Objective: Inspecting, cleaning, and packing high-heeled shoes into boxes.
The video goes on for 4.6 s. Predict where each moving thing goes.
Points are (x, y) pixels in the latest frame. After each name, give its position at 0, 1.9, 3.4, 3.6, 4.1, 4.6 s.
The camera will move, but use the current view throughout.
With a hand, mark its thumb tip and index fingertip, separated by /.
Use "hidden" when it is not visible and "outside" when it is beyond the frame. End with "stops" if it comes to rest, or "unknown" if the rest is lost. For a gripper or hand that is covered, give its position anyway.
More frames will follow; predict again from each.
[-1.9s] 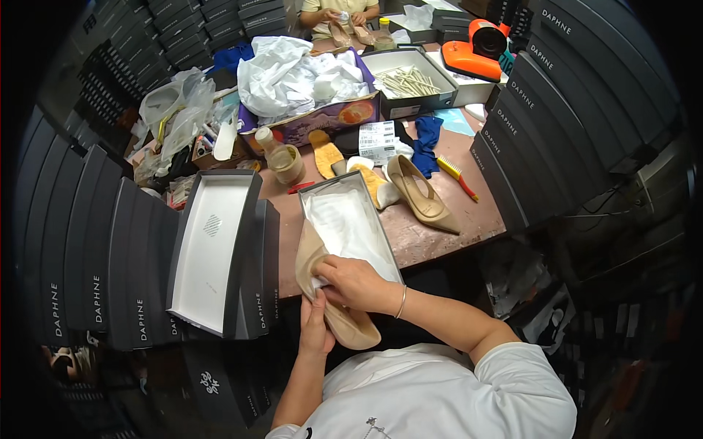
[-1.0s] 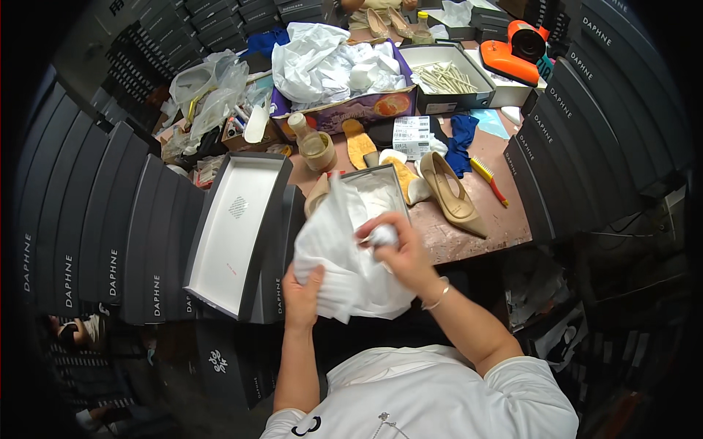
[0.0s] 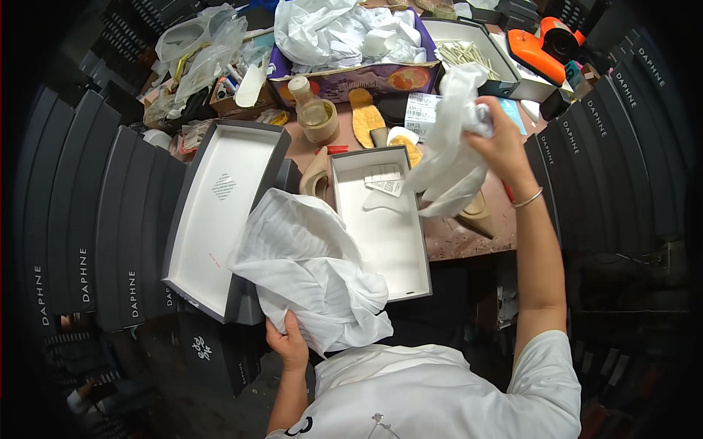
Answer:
striped white tissue paper sheet: (310, 272) (351, 295) (405, 232) (420, 216) (394, 225) (399, 211)
thin white shoe bag: (453, 143) (482, 128) stops
crumpled white paper wad: (481, 116) (486, 139) stops
left hand: (289, 312)/(282, 303) (295, 334)/(302, 302) (313, 234)/(313, 221) (311, 231)/(301, 205) (270, 263)/(268, 253) (361, 259)/(334, 227)
right hand: (468, 135)/(476, 107) (363, 267)/(340, 237) (401, 261)/(378, 228) (392, 272)/(373, 234) (382, 259)/(369, 208) (385, 230)/(379, 202)

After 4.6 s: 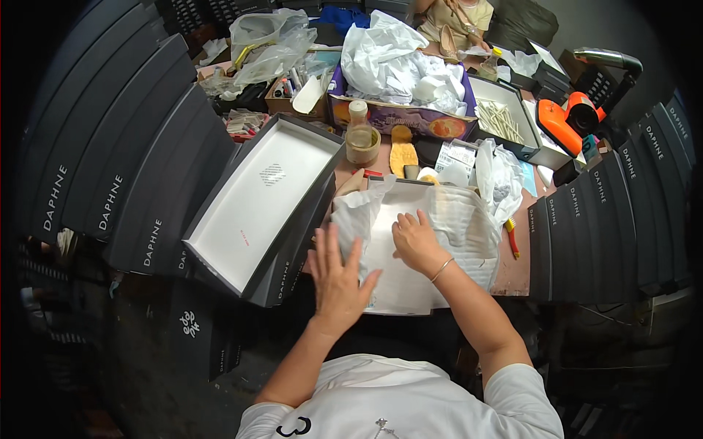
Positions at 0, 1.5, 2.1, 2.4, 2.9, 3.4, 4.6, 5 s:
beige high-heeled shoe: (351, 183) (351, 183) (351, 183) (351, 183) (341, 206) (383, 224) (410, 250) (410, 251)
open shoebox: (400, 247) (475, 252) (397, 262) (395, 255) stops
striped white tissue paper sheet: (412, 239) (475, 247) (395, 259) (398, 251) stops
thin white shoe bag: (499, 179) (499, 179) (499, 179) (499, 179) (519, 183) (510, 190) (512, 211) (512, 202)
left hand: (376, 271)/(360, 237) (429, 239)/(420, 202) (370, 249)/(361, 236) (335, 245)/(315, 216) (328, 231)/(321, 210) (348, 257)/(336, 214) (399, 274)/(395, 258) (401, 276)/(396, 259)
right hand: (396, 255)/(396, 227) (522, 273)/(521, 244) (423, 261)/(426, 255) (457, 203)/(461, 186) (535, 181)/(532, 171) (524, 201)/(529, 189) (508, 200)/(514, 190) (511, 209)/(511, 197)

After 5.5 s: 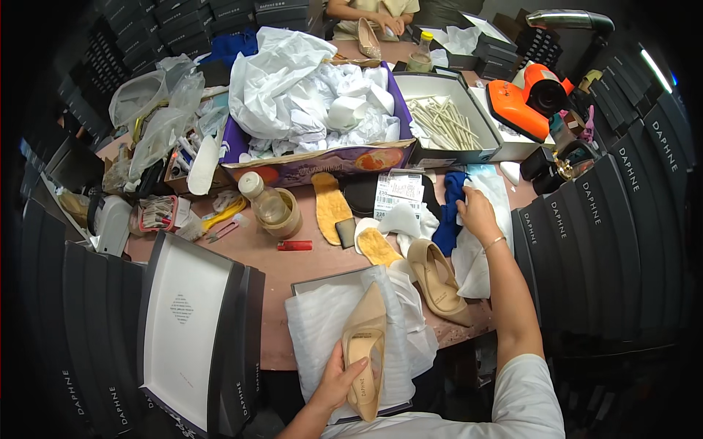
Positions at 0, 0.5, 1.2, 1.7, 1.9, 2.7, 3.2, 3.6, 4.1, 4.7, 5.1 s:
beige high-heeled shoe: (365, 347) (363, 347) (363, 346) (364, 346) (366, 348) (357, 346) (351, 371) (351, 344) (343, 354) stops
beige high-heeled shoe: (438, 282) (438, 282) (438, 282) (438, 282) (438, 282) (438, 282) (438, 282) (438, 282) (438, 282) (416, 417) (343, 414)
crumpled white paper wad: hidden hidden (467, 207) (427, 192) (381, 190) (330, 215) stops
white plastic toe insert: (400, 219) (400, 219) (400, 219) (400, 219) (396, 219) (380, 219) (348, 350) (340, 325) stops
white plastic toe insert: hidden (468, 186) (467, 179) (467, 179) (467, 179) (467, 179) (467, 179) (467, 179) (455, 235) (418, 396) (362, 386)
left hand: (365, 359)/(357, 337) (363, 360)/(356, 338) (363, 360)/(357, 339) (364, 359)/(357, 337) (366, 361)/(358, 337) (362, 350)/(359, 321) (363, 378)/(342, 340) (351, 353)/(338, 326) (355, 383)/(325, 351) (308, 377)/(336, 346) (316, 376)/(372, 373)
right hand: (459, 205)/(464, 194) (477, 195)/(477, 194) (455, 212)/(467, 203) (412, 201)/(417, 187) (372, 197)/(379, 180) (392, 214)/(393, 211) (355, 355)/(355, 333) (443, 216)/(446, 205) (461, 226)/(457, 224) (418, 386)/(409, 379) (383, 370)/(372, 364)

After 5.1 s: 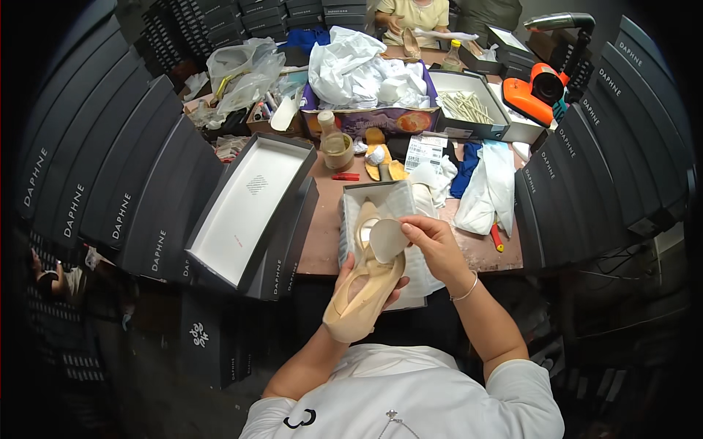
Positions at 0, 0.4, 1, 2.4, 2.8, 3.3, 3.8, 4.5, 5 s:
beige high-heeled shoe: (366, 223) (366, 223) (366, 223) (366, 223) (366, 223) (377, 241) (370, 264) (348, 294) (353, 288)
beige high-heeled shoe: (365, 291) (369, 287) (366, 297) (369, 248) (421, 240) (447, 240) (448, 259) (372, 235) (372, 235)
white plastic toe insert: (387, 239) (381, 264) (359, 266) (352, 180) stops
white plastic toe insert: (423, 175) (423, 175) (423, 175) (374, 238) (415, 226) (444, 230) hidden hidden hidden
left hand: (349, 253)/(394, 256) (341, 266)/(375, 262) (341, 269)/(365, 259) (350, 235)/(380, 236) (361, 251)/(361, 232) (381, 261)/(371, 244) (375, 256)/(398, 276) (344, 286)/(369, 280) (331, 280)/(356, 261)
right hand: (404, 227)/(396, 226) (393, 262)/(394, 257) (365, 288)/(362, 281) (393, 236)/(399, 202) (429, 256)/(428, 223) (457, 244)/(455, 229) (443, 244)/(418, 265) (478, 191)/(506, 169) (493, 179)/(495, 177)

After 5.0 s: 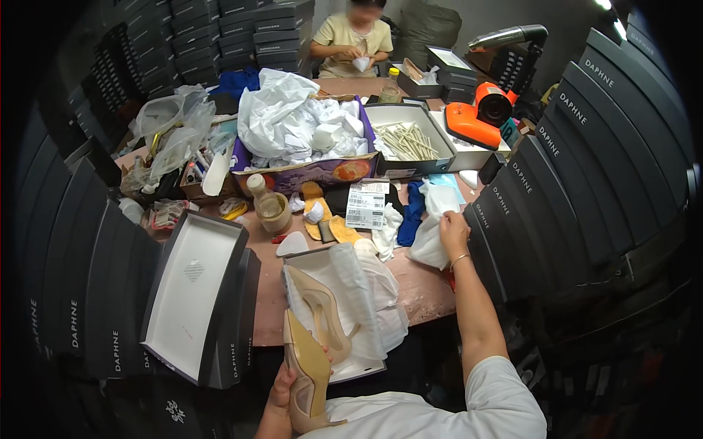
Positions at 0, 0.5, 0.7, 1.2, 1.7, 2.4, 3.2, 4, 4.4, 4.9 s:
beige high-heeled shoe: (309, 371) (293, 376) (296, 356) (318, 345) (315, 376) (297, 418) (269, 403) (274, 349) (276, 350) (271, 356)
thin white shoe bag: (437, 225) (263, 253) stops
yellow and white cleaning cloth: (343, 230) (343, 230) (343, 230) (343, 230) (361, 207) (343, 359) (357, 335) (263, 205) (263, 196) (357, 186)
small clear bottle with white cap: (264, 198) (264, 198) (264, 198) (264, 198) (264, 198) (264, 198) (264, 198) hidden hidden (306, 183)
left hand: (286, 368)/(308, 335) (269, 374)/(297, 341) (270, 362)/(306, 335) (287, 349)/(316, 332) (289, 356)/(319, 337) (283, 379)/(318, 347) (266, 369)/(305, 342) (295, 335)/(319, 311) (297, 330)/(322, 311) (289, 330)/(319, 311)
right hand: (442, 217)/(444, 214) (280, 284)/(275, 272) (402, 242)/(404, 238) (367, 278)/(368, 275) (378, 214)/(376, 206) (333, 341)/(334, 329) (340, 342)/(333, 329) (274, 186)/(256, 171) (280, 182)/(269, 160) (350, 174)/(352, 171)

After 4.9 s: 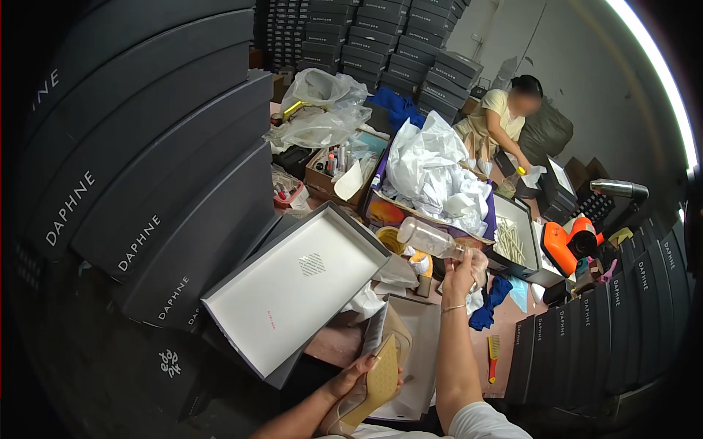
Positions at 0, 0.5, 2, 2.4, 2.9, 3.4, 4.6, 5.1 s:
beige high-heeled shoe: (373, 384) (352, 383) (326, 433) (329, 417) (327, 419) (327, 415) (336, 385) (335, 393)
yellow and white cleaning cloth: (475, 266) (446, 247) (353, 431) outside (338, 429) (350, 435) (331, 430) (343, 428)
small clear bottle with white cap: (431, 238) (398, 230) stops
left hand: (370, 361)/(395, 353) (349, 352)/(376, 357) (326, 395)/(355, 389) (320, 389)/(352, 380) (311, 388)/(357, 395) (324, 391)/(347, 378) (331, 340)/(361, 352) (332, 360)/(361, 350)
right hand: (467, 250)/(467, 248) (441, 249)/(437, 242) (359, 428)/(360, 416) (360, 435)/(360, 425) (350, 429)/(350, 420) (361, 437)/(366, 431) (338, 434)/(333, 425) (358, 418)/(358, 407)

